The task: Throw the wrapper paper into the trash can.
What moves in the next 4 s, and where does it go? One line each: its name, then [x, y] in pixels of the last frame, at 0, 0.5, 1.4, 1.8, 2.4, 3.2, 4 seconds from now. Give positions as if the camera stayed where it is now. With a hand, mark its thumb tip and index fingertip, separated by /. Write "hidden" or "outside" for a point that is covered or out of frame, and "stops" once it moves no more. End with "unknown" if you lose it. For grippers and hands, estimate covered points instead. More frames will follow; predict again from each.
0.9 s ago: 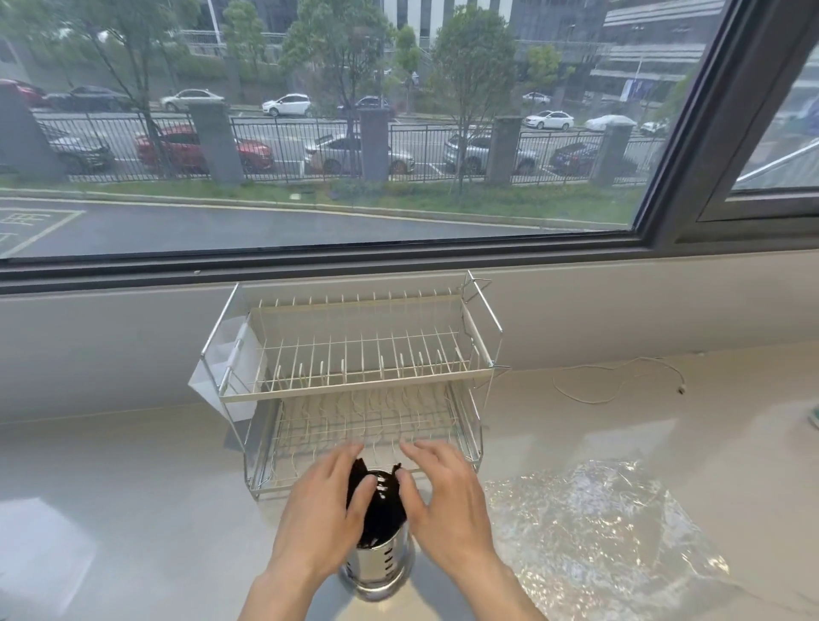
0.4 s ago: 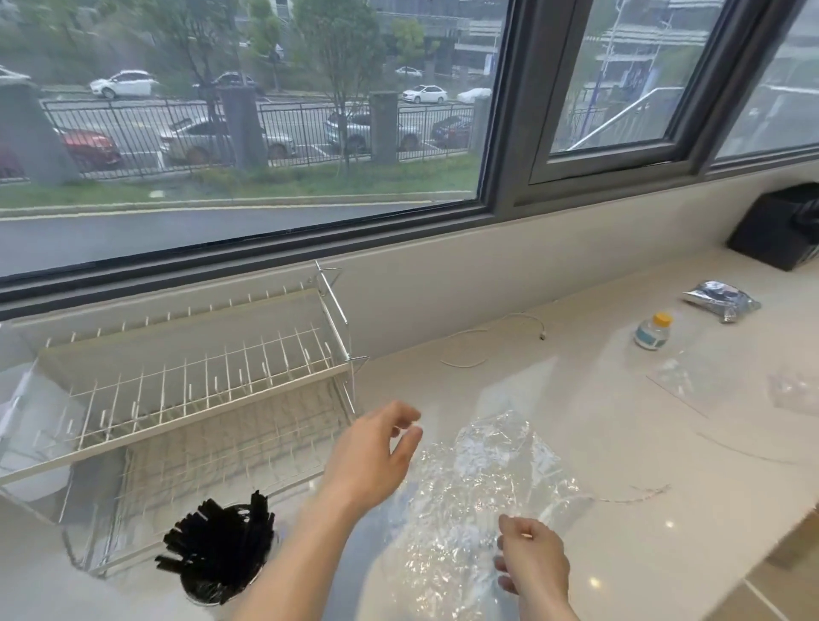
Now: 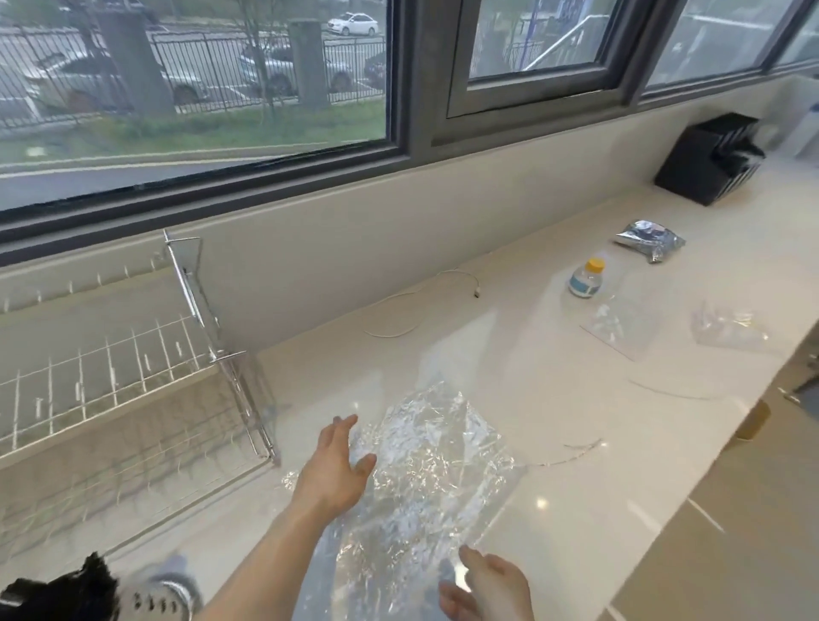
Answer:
clear plastic wrapper: [412, 502] [425, 502] hidden hidden hidden hidden outside
left hand: [372, 451]/[355, 413] [345, 468]/[354, 472] unknown
right hand: [451, 561]/[468, 567] [468, 540]/[465, 543] unknown

